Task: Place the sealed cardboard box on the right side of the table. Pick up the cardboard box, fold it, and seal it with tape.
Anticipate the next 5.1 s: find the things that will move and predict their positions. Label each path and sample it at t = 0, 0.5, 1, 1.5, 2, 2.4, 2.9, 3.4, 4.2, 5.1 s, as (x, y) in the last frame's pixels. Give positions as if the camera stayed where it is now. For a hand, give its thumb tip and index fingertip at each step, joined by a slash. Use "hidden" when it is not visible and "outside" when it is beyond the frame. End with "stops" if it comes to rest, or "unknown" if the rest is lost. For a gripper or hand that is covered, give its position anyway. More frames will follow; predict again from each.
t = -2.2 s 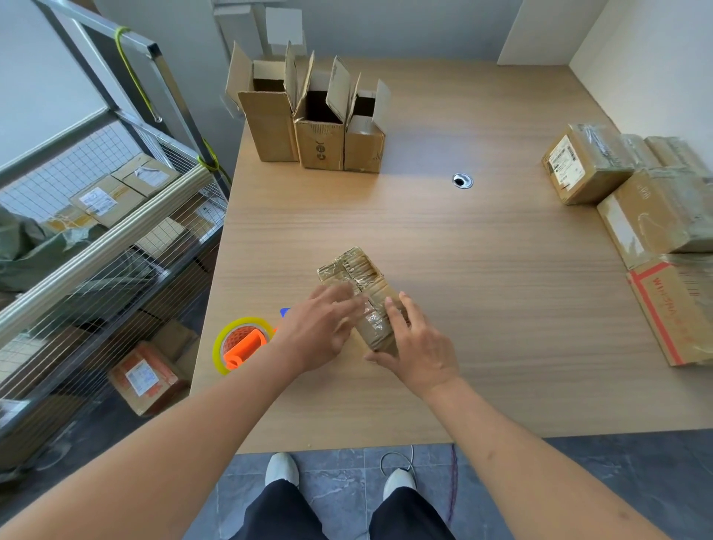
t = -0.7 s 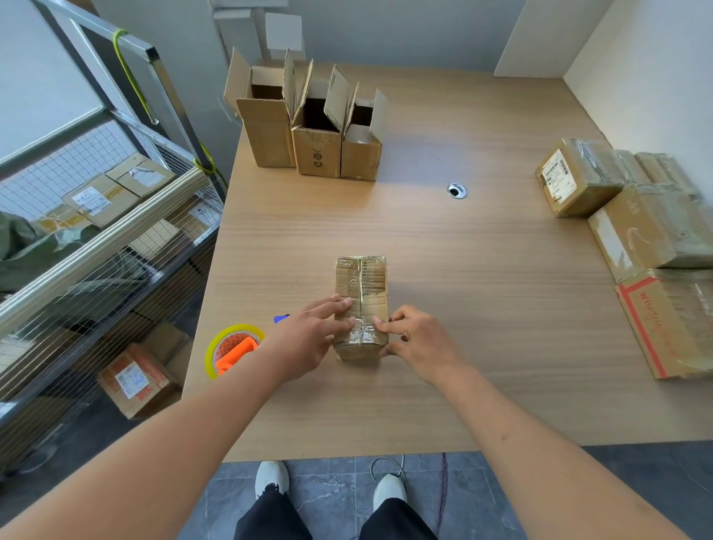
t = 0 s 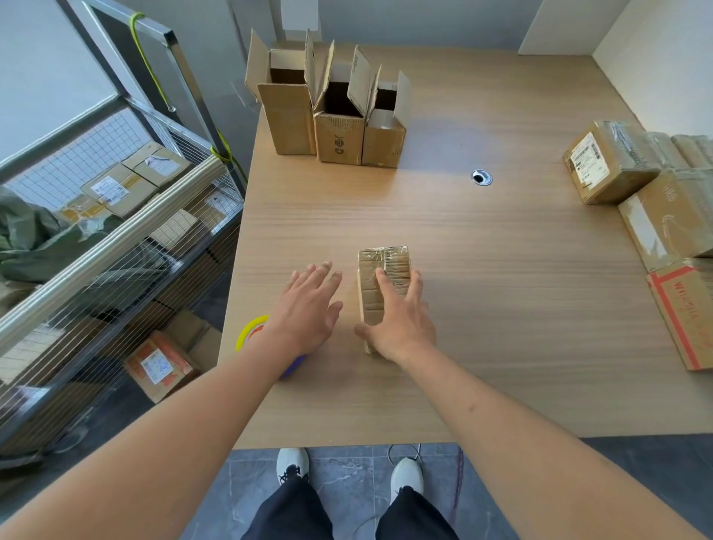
tape-wrapped small cardboard box: (383, 296) (382, 258) (478, 233) outside outside outside outside (664, 206) (640, 206) (634, 216)
left hand: (339, 300)/(337, 267) (321, 250)/(321, 217) (388, 188)/(398, 135) outside/(692, 180) outside outside (712, 176)/(688, 154) (649, 187)/(630, 171) (632, 203)/(616, 189) outside
right hand: (351, 325)/(381, 267) (335, 272)/(379, 218) (414, 229)/(491, 155) outside outside outside outside (673, 216)/(682, 185) (645, 217)/(653, 194) outside

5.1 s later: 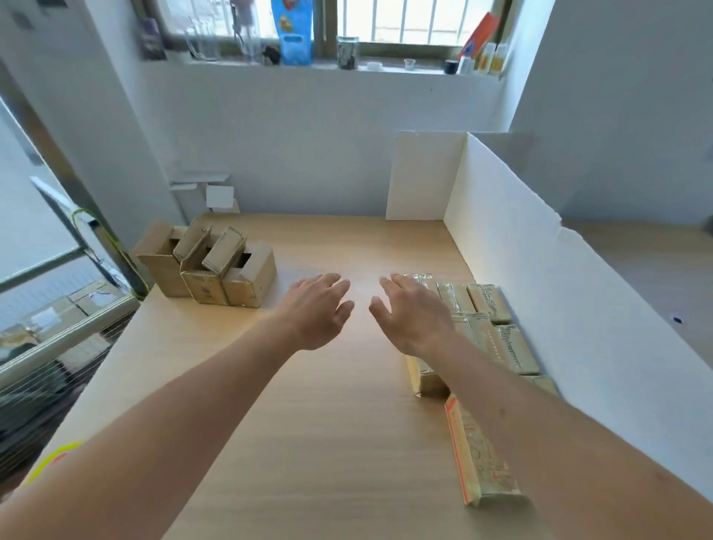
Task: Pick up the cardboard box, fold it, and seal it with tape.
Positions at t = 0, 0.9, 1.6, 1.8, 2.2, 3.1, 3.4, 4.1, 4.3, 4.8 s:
small cardboard box with flaps: (252, 277) (252, 277) (252, 277) (252, 277) (252, 277) (235, 310) (208, 353) (175, 372) (174, 375) (167, 376)
left hand: (350, 300)/(346, 280) (145, 278)/(157, 260) (130, 252)/(142, 239) (155, 255)/(164, 246) (187, 265)/(193, 260) (188, 307)/(200, 291) (167, 346)/(185, 336) (123, 391)/(141, 384) (135, 384)/(145, 385) (134, 377)/(137, 378)
right hand: (375, 295)/(383, 277) (175, 272)/(206, 258) (155, 256)/(180, 260) (181, 257)/(200, 259) (219, 268)/(231, 270) (235, 315)/(231, 315) (214, 358)/(213, 345) (169, 380)/(183, 355) (176, 372)/(182, 355) (172, 359)/(172, 357)

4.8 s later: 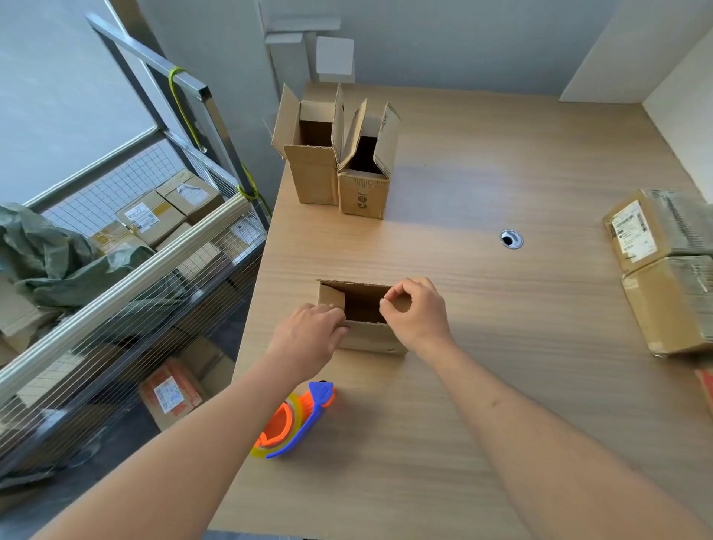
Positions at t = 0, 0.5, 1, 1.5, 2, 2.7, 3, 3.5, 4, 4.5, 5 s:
small cardboard box with flaps: (362, 318) (361, 316) (354, 320) (351, 333) (353, 353) stops
blue and orange tape dispenser: (290, 421) (290, 421) (287, 407) (282, 378) (313, 335) (314, 332) (314, 333) (315, 332) (314, 332) (320, 338) (323, 339)
left hand: (345, 326)/(340, 324) (341, 322)/(317, 302) (325, 431)/(293, 368) (281, 415)/(287, 347) (299, 366)/(347, 325) (297, 357)/(352, 326) (297, 357)/(352, 325) (298, 358)/(354, 326) (298, 357)/(354, 327) (332, 368)/(355, 332) (329, 362)/(359, 331)
right hand: (384, 303)/(387, 302) (376, 323)/(374, 305) (373, 329)/(371, 309) (368, 345)/(365, 323) (380, 346)/(367, 337) (364, 349)/(357, 340) (363, 347)/(357, 338) (371, 326)/(362, 326) (371, 342)/(360, 329) (376, 340)/(369, 337) (428, 356)/(428, 362)

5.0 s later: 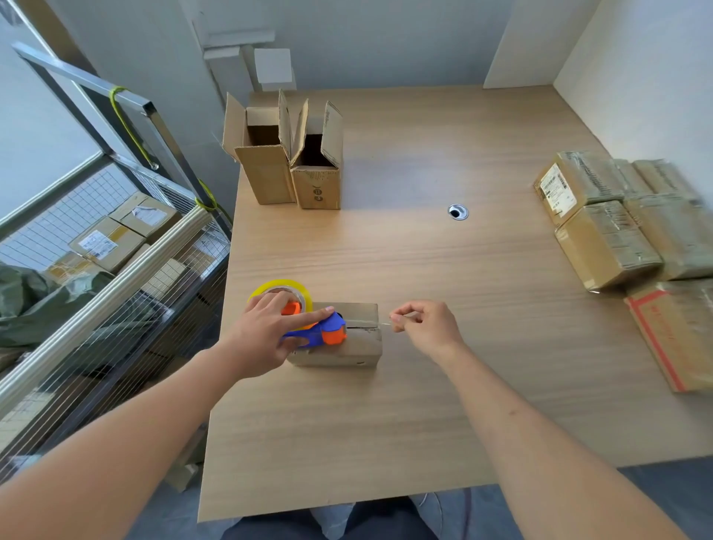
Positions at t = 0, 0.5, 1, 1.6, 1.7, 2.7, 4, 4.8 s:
blue and orange tape dispenser: (296, 317) (296, 316) (298, 316) (296, 317) (297, 317) (230, 358) (252, 391) (237, 368)
left hand: (304, 334)/(326, 300) (305, 334)/(329, 300) (307, 333)/(331, 301) (311, 333)/(335, 301) (311, 327)/(338, 299) (240, 346)/(262, 332) (270, 360)/(289, 347) (234, 372)/(258, 333)
right hand: (394, 316)/(394, 320) (391, 325)/(391, 327) (375, 323)/(390, 319) (372, 302)/(358, 295) (374, 301)/(359, 295) (362, 302)/(371, 297) (291, 337)/(332, 293) (354, 376)/(304, 334)

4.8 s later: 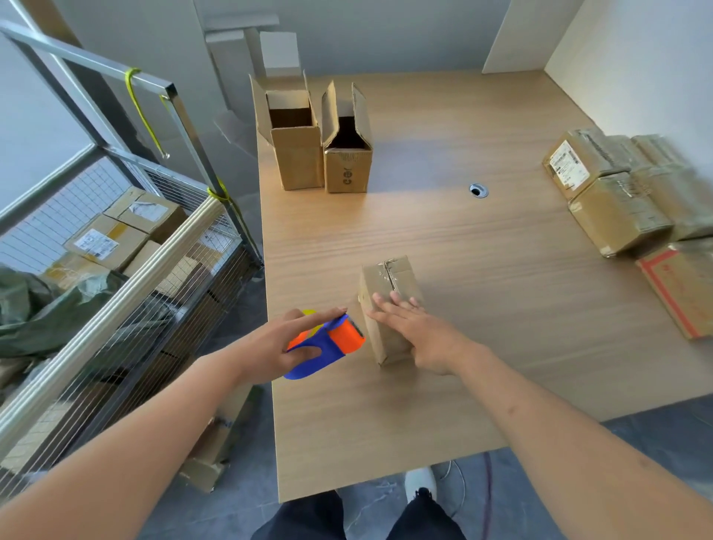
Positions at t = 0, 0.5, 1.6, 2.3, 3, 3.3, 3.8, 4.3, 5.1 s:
small cardboard box with flaps: (391, 310) (402, 311) (402, 311) (397, 306) (394, 306) (393, 304) (393, 297) (406, 321) (389, 307)
blue and orange tape dispenser: (321, 343) (362, 360) (355, 383) (361, 373) (330, 391) (346, 382) (331, 354) (327, 343) (335, 353)
left hand: (316, 348)/(339, 307) (352, 375)/(377, 328) (357, 367)/(380, 333) (362, 361)/(386, 328) (346, 368)/(352, 337) (361, 355)/(360, 337) (338, 342)/(335, 306) (322, 358)/(339, 308) (326, 374)/(353, 326)
right hand: (422, 346)/(370, 309) (398, 342)/(391, 336) (442, 330)/(446, 333) (416, 314)/(403, 292) (387, 341)/(385, 301) (382, 344)/(384, 300) (412, 343)/(387, 301) (369, 328)/(384, 299) (368, 341)/(369, 346)

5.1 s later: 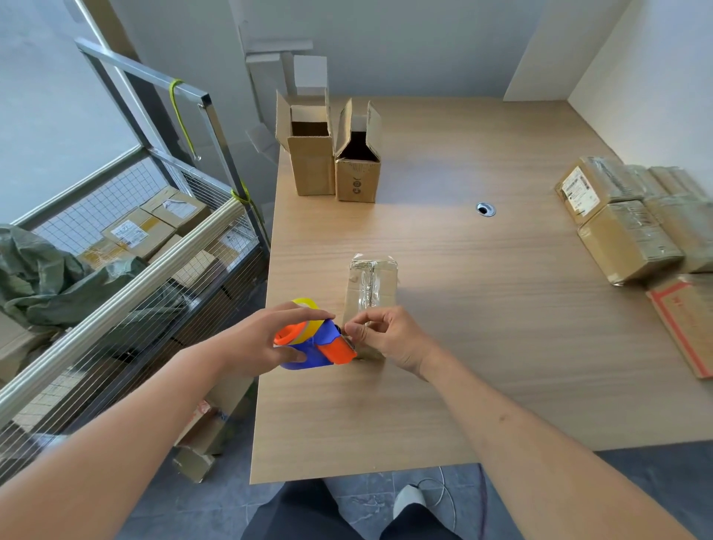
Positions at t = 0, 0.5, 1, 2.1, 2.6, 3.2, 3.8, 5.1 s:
small cardboard box with flaps: (370, 304) (370, 304) (370, 304) (370, 304) (366, 295) (362, 296) (363, 298) (361, 292)
blue and orange tape dispenser: (312, 337) (325, 331) (336, 336) (299, 341) (315, 346) (300, 360) (284, 362) (311, 346)
left hand: (301, 357)/(331, 314) (317, 345)/(345, 298) (335, 336)/(357, 292) (308, 330)/(332, 312) (321, 334)/(343, 314) (306, 344)/(326, 327) (300, 337)/(304, 343) (306, 329)/(313, 310)
right hand: (344, 330)/(346, 335) (370, 297)/(356, 319) (373, 314)/(370, 313) (399, 332)/(397, 335) (375, 315)/(365, 292) (372, 322)/(365, 295) (369, 322)/(363, 294) (350, 332)/(367, 302)

